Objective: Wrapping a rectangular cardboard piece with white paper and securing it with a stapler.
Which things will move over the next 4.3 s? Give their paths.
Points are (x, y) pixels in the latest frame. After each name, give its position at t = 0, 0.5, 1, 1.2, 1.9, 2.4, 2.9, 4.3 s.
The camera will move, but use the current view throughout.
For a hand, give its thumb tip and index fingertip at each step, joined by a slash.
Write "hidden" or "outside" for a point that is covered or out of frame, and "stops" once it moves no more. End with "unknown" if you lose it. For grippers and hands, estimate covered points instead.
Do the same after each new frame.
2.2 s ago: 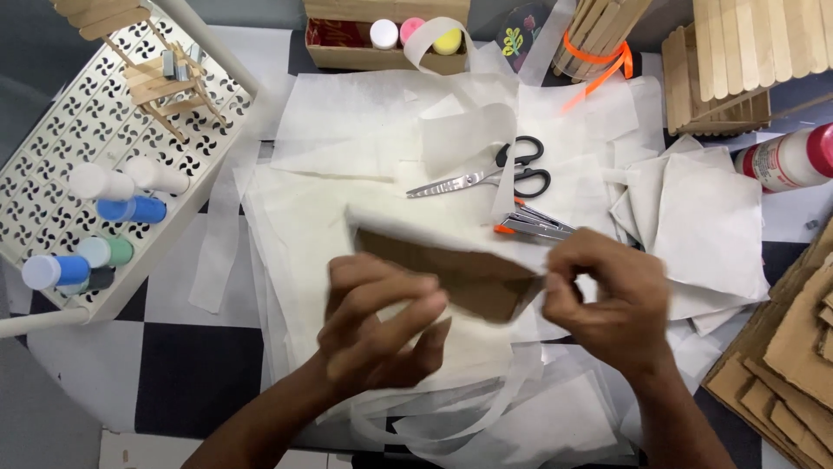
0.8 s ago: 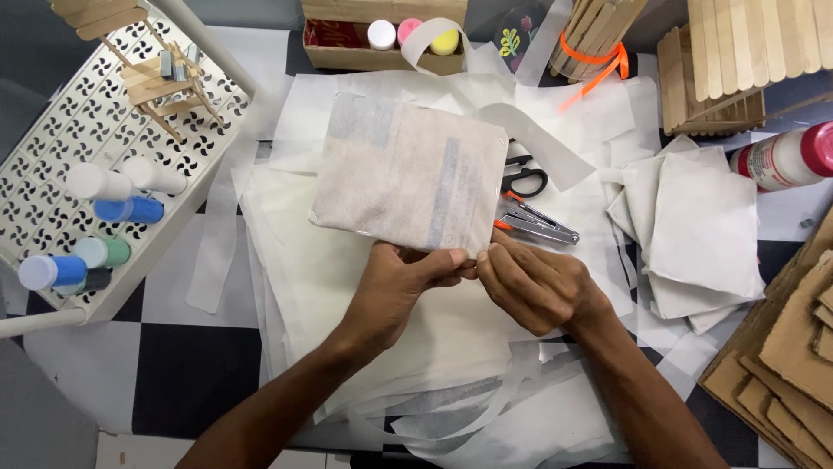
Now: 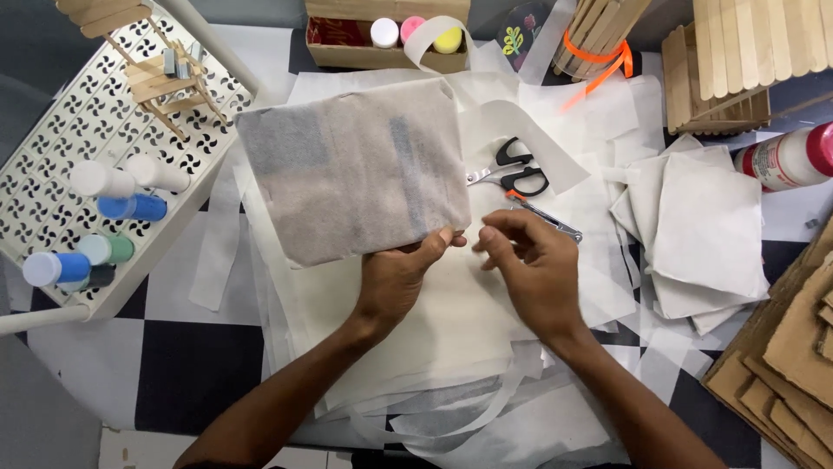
cardboard rectangle wrapped in white paper: (355, 169) (387, 176) (394, 174) (388, 174) (372, 171) (376, 176) (385, 182) (403, 193)
metal stapler with orange tips: (545, 219) (545, 219) (545, 219) (545, 219) (518, 263) (529, 286) (515, 258) (515, 278)
left hand: (450, 235)/(450, 233) (473, 245)/(466, 241) (474, 240)/(467, 231) (469, 238)/(463, 233) (456, 225)/(454, 226) (462, 229)/(458, 231) (462, 238)/(460, 235) (481, 254)/(460, 241)
right hand: (485, 229)/(485, 221) (486, 234)/(484, 237) (484, 239)/(483, 240) (483, 236)/(481, 241) (502, 252)/(500, 232) (502, 265)/(485, 258) (503, 240)/(484, 229) (488, 245)/(483, 264)

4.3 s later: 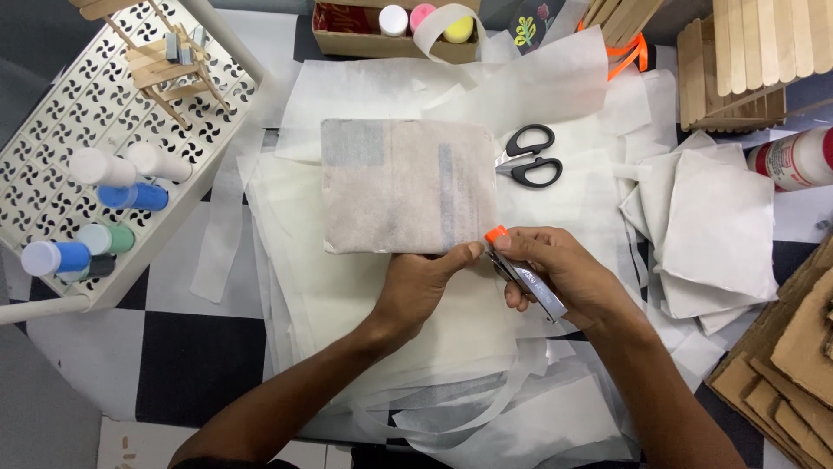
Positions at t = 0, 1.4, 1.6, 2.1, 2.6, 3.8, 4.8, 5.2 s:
metal stapler with orange tips: (526, 275) (542, 281) (535, 285) (529, 284) (529, 279) (530, 278) (532, 282) (541, 261)
left hand: (488, 249)/(466, 235) (477, 251)/(472, 252) (478, 255)/(474, 255) (481, 255)/(476, 254) (481, 252)/(474, 249) (480, 262)/(477, 260) (479, 260)/(473, 259) (471, 250)/(463, 246)
right hand: (495, 240)/(489, 259) (508, 246)/(512, 278) (504, 249)/(504, 276) (505, 247)/(503, 266) (499, 241)/(497, 270) (495, 243)/(495, 267) (495, 247)/(495, 266) (529, 222)/(510, 247)

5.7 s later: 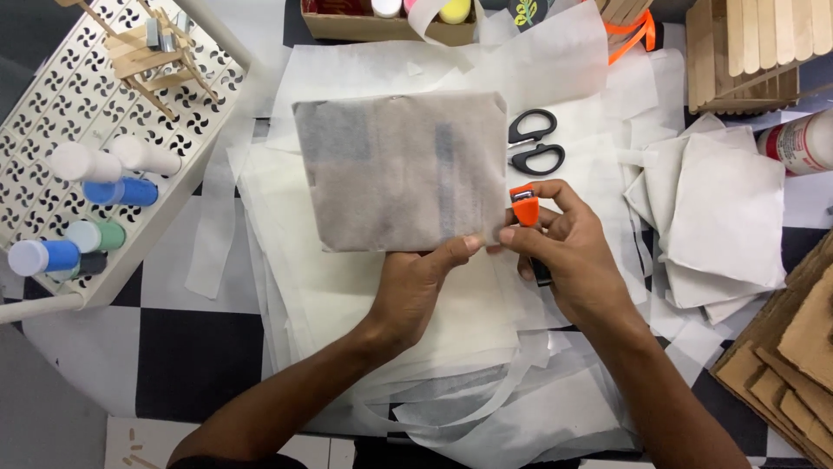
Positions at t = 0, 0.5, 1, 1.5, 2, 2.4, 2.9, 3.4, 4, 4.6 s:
cardboard rectangle wrapped in white paper: (406, 173) (462, 142) (431, 129) (441, 142) (448, 149) (458, 150) (450, 157) (434, 152) (425, 158) (441, 171)
metal stapler with orange tips: (531, 232) (579, 204) (575, 220) (546, 240) (549, 241) (559, 236) (553, 237) (535, 285) (542, 272) (521, 260)
left hand: (488, 238)/(475, 223) (450, 213)/(446, 212) (441, 207)/(435, 190) (460, 221)/(442, 185) (470, 234)/(459, 203) (471, 229)/(486, 232) (463, 228)/(472, 229) (453, 217)/(461, 223) (449, 219)/(453, 220) (465, 234)/(470, 230)
right hand: (498, 235)/(516, 194) (546, 209)/(578, 163) (541, 212)/(565, 180) (511, 222)/(540, 201) (511, 226)/(539, 197) (518, 226)/(556, 197) (503, 227)/(535, 198) (502, 270)/(490, 266) (523, 252)/(508, 210) (506, 212)/(500, 237)

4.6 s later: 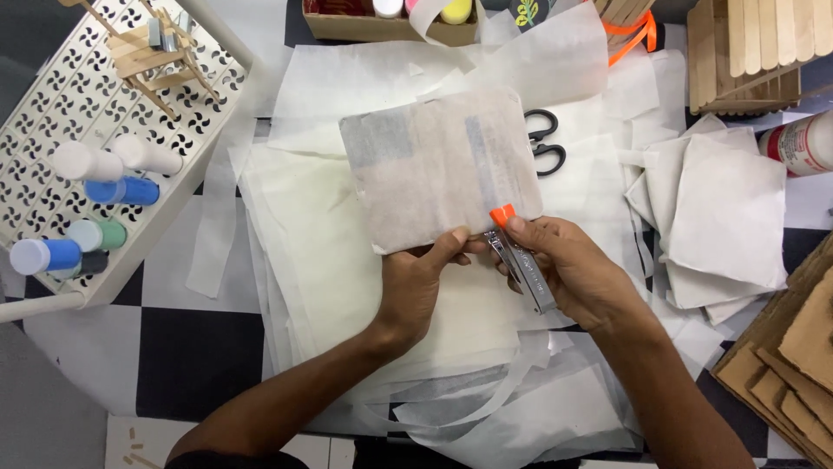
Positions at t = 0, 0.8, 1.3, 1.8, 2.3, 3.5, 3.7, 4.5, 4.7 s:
cardboard rectangle wrapped in white paper: (441, 171) (450, 181) (442, 185) (443, 187) (445, 187) (422, 156) (417, 154) (418, 158) (451, 183)
metal stapler with orange tips: (521, 259) (529, 266) (521, 266) (520, 268) (520, 272) (494, 245) (489, 246) (510, 234) (508, 239)
left hand: (465, 233)/(470, 230) (473, 239)/(475, 237) (473, 238)/(480, 245) (472, 243)/(480, 250) (472, 245)/(478, 251) (452, 230)/(456, 233) (449, 229)/(455, 229) (454, 236)/(459, 249) (484, 249)/(477, 249)
right hand: (506, 212)/(500, 237) (491, 221)/(489, 249) (488, 223)/(488, 250) (486, 227)/(486, 251) (489, 229)/(490, 250) (496, 272)/(480, 238) (482, 279)/(472, 232) (493, 231)/(495, 232) (497, 227)/(494, 234)

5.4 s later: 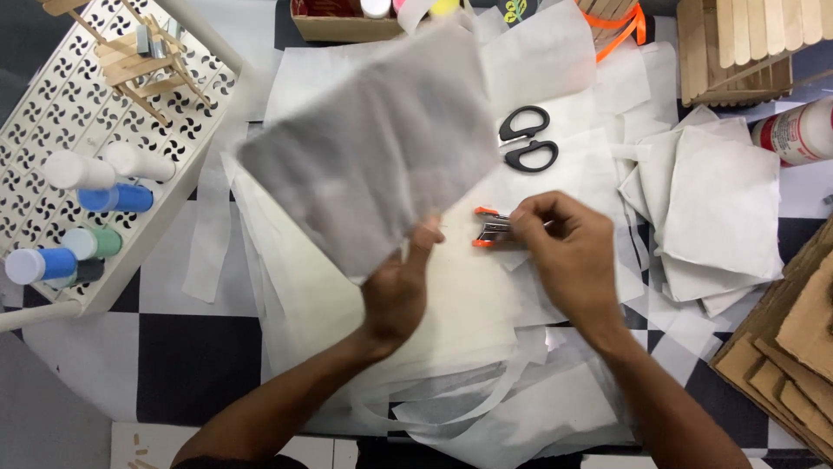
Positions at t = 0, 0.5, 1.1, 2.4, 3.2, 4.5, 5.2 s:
cardboard rectangle wrapped in white paper: (377, 146) (309, 123) (357, 135) (400, 155) (430, 175) (433, 191) (434, 192)
metal stapler with orange tips: (508, 229) (510, 230) (516, 297) (497, 265) (505, 262) (511, 261) (512, 265)
left hand: (440, 243)/(440, 252) (380, 194)/(381, 180) (407, 209)/(408, 201) (436, 223)/(445, 221) (457, 231)/(460, 241) (461, 241)/(473, 246) (463, 244)/(475, 249)
right hand: (516, 213)/(513, 216) (489, 251)/(497, 199) (486, 264)/(476, 251) (490, 224)/(466, 231) (481, 217)/(472, 242) (471, 217)/(481, 259) (478, 228)/(486, 263)

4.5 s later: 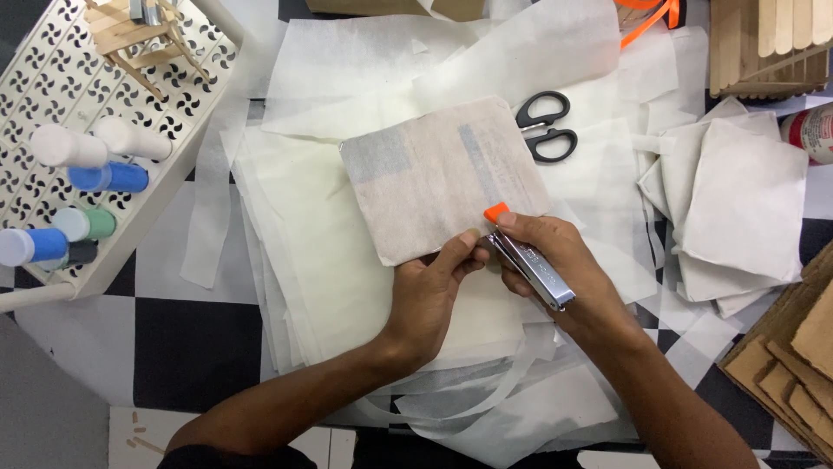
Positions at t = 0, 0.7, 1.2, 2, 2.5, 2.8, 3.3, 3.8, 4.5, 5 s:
cardboard rectangle wrapped in white paper: (445, 180) (447, 180) (432, 162) (415, 142) (415, 146) (415, 144) (416, 146) (418, 147) (420, 149) (441, 171)
metal stapler with orange tips: (528, 258) (527, 261) (529, 263) (559, 249) (563, 253) (569, 253) (574, 245) (583, 255) (567, 282) (551, 251)
left hand: (473, 233)/(486, 239) (475, 237)/(487, 242) (461, 222)/(469, 226) (444, 209)/(452, 214) (442, 211)/(452, 217) (442, 210)/(451, 216) (443, 211)/(453, 215) (444, 211)/(455, 214) (449, 215)/(450, 221) (464, 230)/(473, 235)
right hand: (488, 210)/(495, 254) (492, 221)/(499, 258) (497, 217)/(495, 252) (551, 191)/(515, 235) (539, 208)/(524, 248) (535, 217)/(535, 245) (561, 187)/(529, 239) (557, 206)/(539, 242) (518, 249)/(561, 268) (521, 201)/(516, 242)

